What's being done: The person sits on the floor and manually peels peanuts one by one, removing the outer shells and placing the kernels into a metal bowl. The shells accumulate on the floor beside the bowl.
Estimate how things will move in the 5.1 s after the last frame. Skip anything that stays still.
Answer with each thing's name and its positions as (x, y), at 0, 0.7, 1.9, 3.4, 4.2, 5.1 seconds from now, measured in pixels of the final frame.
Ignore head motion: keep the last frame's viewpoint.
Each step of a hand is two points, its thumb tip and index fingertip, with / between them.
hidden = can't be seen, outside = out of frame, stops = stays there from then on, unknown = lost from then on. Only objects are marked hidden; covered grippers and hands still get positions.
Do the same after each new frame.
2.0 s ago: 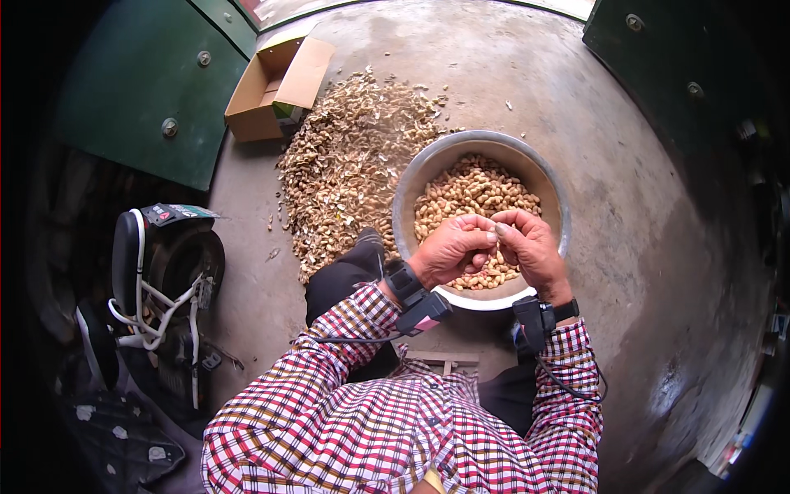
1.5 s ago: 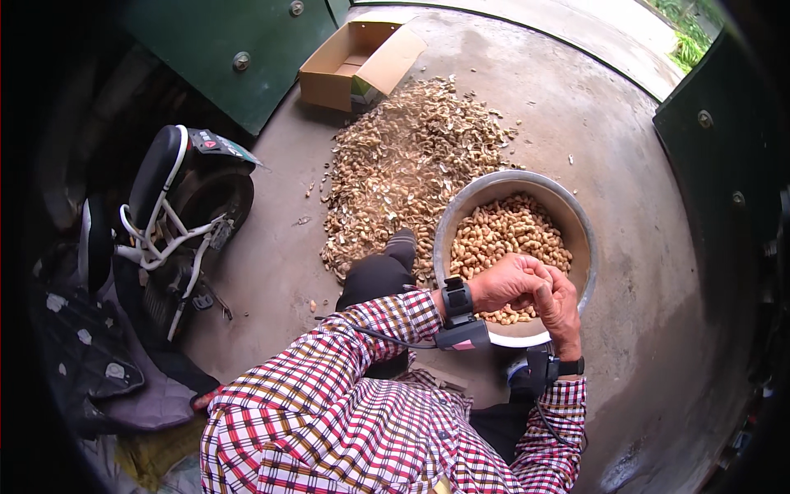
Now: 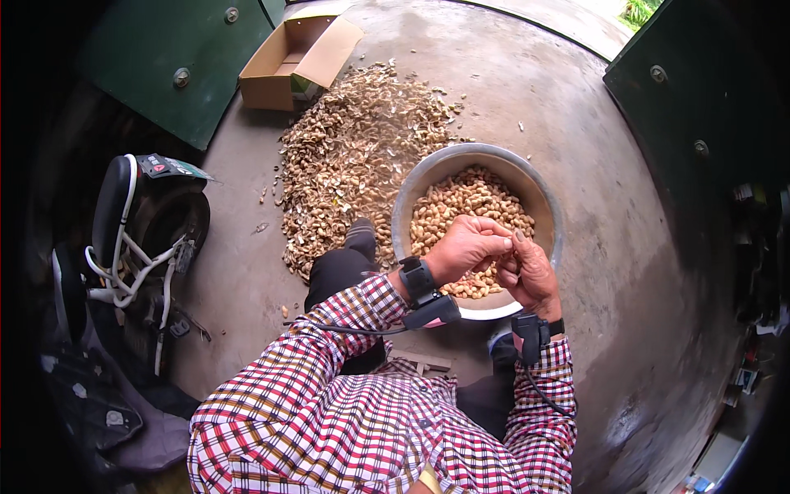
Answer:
left hand: (509, 241)/(514, 242) (506, 225)/(507, 237) (491, 217)/(500, 244) (487, 221)/(497, 260) (492, 231)/(492, 242) (489, 227)/(491, 240)
right hand: (520, 231)/(511, 251) (534, 245)/(524, 241) (495, 244)/(491, 246) (479, 256)/(478, 250) (504, 239)/(505, 237) (496, 242)/(495, 246)

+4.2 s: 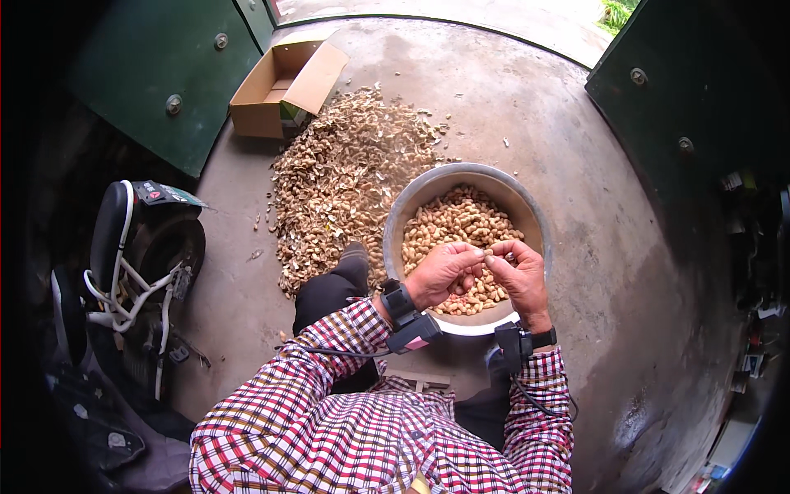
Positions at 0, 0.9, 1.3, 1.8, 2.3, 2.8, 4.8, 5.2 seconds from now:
left hand: (478, 249)/(479, 260) (475, 246)/(477, 258) (481, 258)/(482, 258) (485, 260)/(485, 262) (485, 267)/(488, 269) (479, 251)/(480, 254) (493, 266)/(485, 287) (473, 248)/(470, 268)
right hand: (490, 257)/(491, 254) (483, 259)/(482, 264) (486, 262)/(484, 264) (495, 254)/(489, 265) (492, 252)/(480, 272) (496, 258)/(492, 266) (485, 192)/(473, 188) (507, 234)/(495, 228)

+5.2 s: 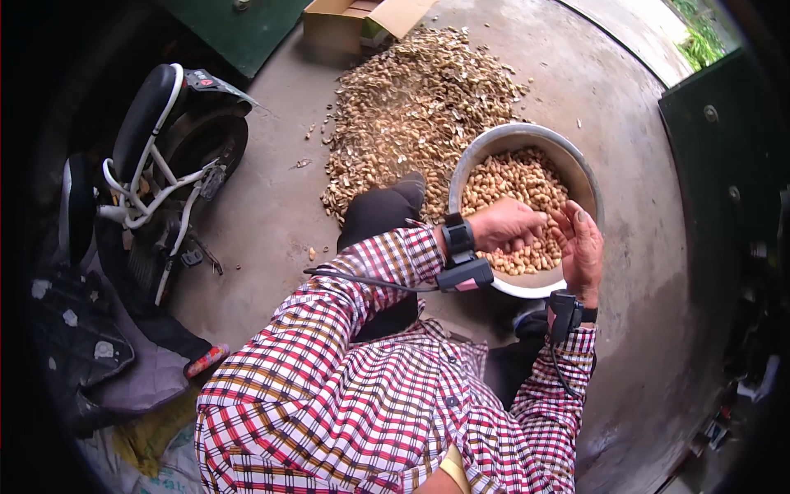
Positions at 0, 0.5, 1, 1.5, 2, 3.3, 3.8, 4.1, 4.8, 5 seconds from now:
handful of peanuts: hidden (466, 208) (477, 212) (491, 196) (504, 203) hidden hidden hidden hidden hidden
left hand: (547, 215)/(537, 234) (485, 176)/(491, 194) (495, 176)/(504, 201) (497, 164)/(511, 185) (513, 176)/(523, 189) (538, 209)/(538, 214) (539, 217)/(538, 225) (538, 217)/(540, 219) (557, 218)/(555, 224) (557, 222)/(559, 225)
right hand: (582, 214)/(570, 203) (571, 233)/(559, 225) (554, 211)/(542, 209) (515, 232)/(525, 221) (514, 220)/(525, 211) (547, 211)/(543, 208) (542, 224)/(521, 184) (548, 228)/(527, 195) (543, 212)/(537, 202) (551, 221)/(537, 203)

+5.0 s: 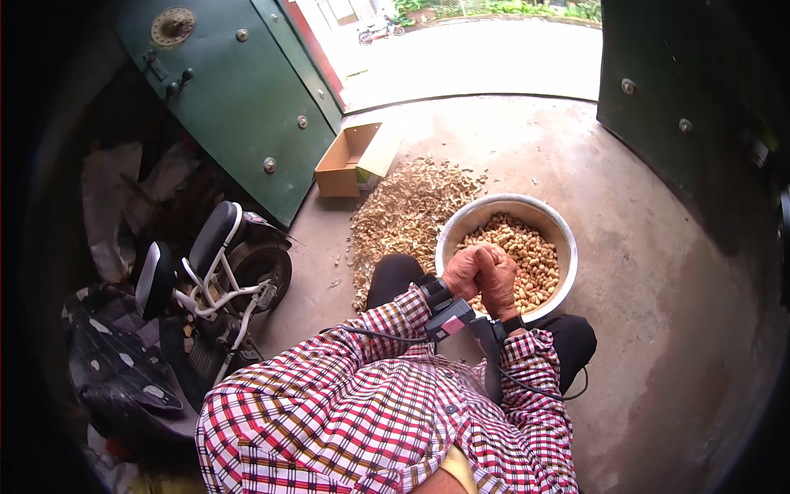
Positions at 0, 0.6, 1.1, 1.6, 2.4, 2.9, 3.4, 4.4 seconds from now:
left hand: (493, 254)/(498, 256) (502, 236)/(512, 239) (495, 244)/(498, 250) (502, 244)/(504, 254) (504, 251)/(502, 261) (498, 249)/(503, 259) (491, 236)/(492, 240) (498, 249)/(498, 252)
right hand: (479, 253)/(474, 248) (520, 227)/(488, 226) (507, 233)/(488, 245) (503, 238)/(480, 248) (488, 242)/(473, 249) (487, 241)/(475, 246) (512, 227)/(489, 238) (509, 245)/(504, 262)

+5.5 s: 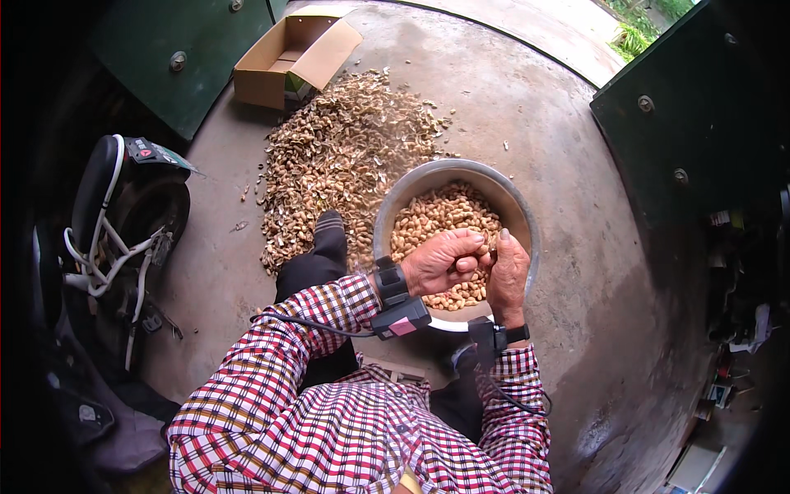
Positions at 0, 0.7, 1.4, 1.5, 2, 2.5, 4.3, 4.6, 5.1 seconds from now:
peanut in shell: hidden hidden hidden hidden hidden hidden (462, 248) (498, 274) (495, 275)
left hand: (480, 237)/(480, 244) (483, 229)/(477, 237) (498, 231)/(498, 258) (500, 229)/(503, 252) (516, 230)/(514, 252) (528, 235)/(524, 257) (456, 247)/(463, 243) (495, 271)/(496, 270) (496, 279)/(496, 274)
right hand: (506, 232)/(491, 249) (504, 233)/(489, 230) (508, 237)/(497, 242) (511, 237)/(499, 241) (528, 233)/(518, 240) (540, 230)/(531, 237) (529, 267)/(512, 273) (506, 269)/(495, 275) (506, 271)/(494, 277)

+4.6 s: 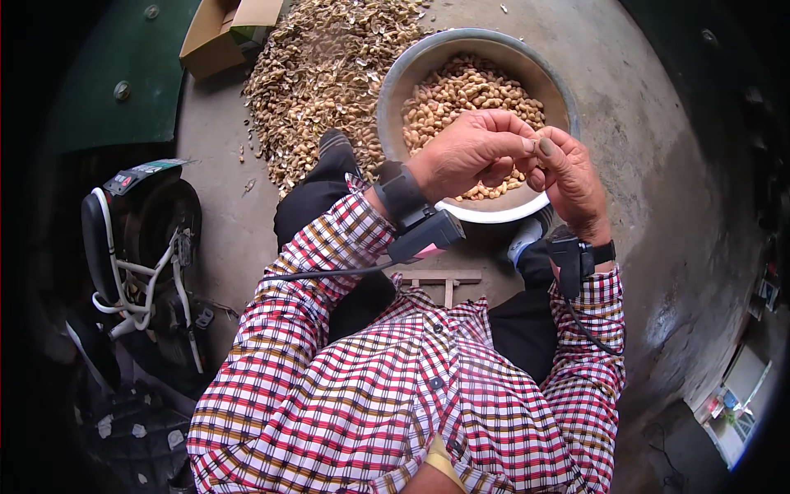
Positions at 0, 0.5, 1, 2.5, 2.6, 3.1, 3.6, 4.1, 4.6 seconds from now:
peanut in shell: (535, 147) (531, 150) (524, 138) (504, 156) (513, 160) (512, 147) (506, 147) stops
left hand: (530, 144)/(531, 142) (533, 155)/(532, 147) (525, 143)/(527, 136) (505, 146)/(504, 149) (506, 151)/(506, 154) (504, 139)/(504, 144) (499, 150)/(506, 143) (502, 154)/(505, 145) (498, 159)/(503, 149)
right hand: (544, 138)/(531, 149) (544, 142)/(531, 152) (542, 125)/(525, 145) (498, 169)/(495, 169) (503, 168)/(502, 175) (518, 146)/(517, 168) (507, 152)/(509, 163) (515, 147)/(505, 167) (513, 145)/(505, 168)

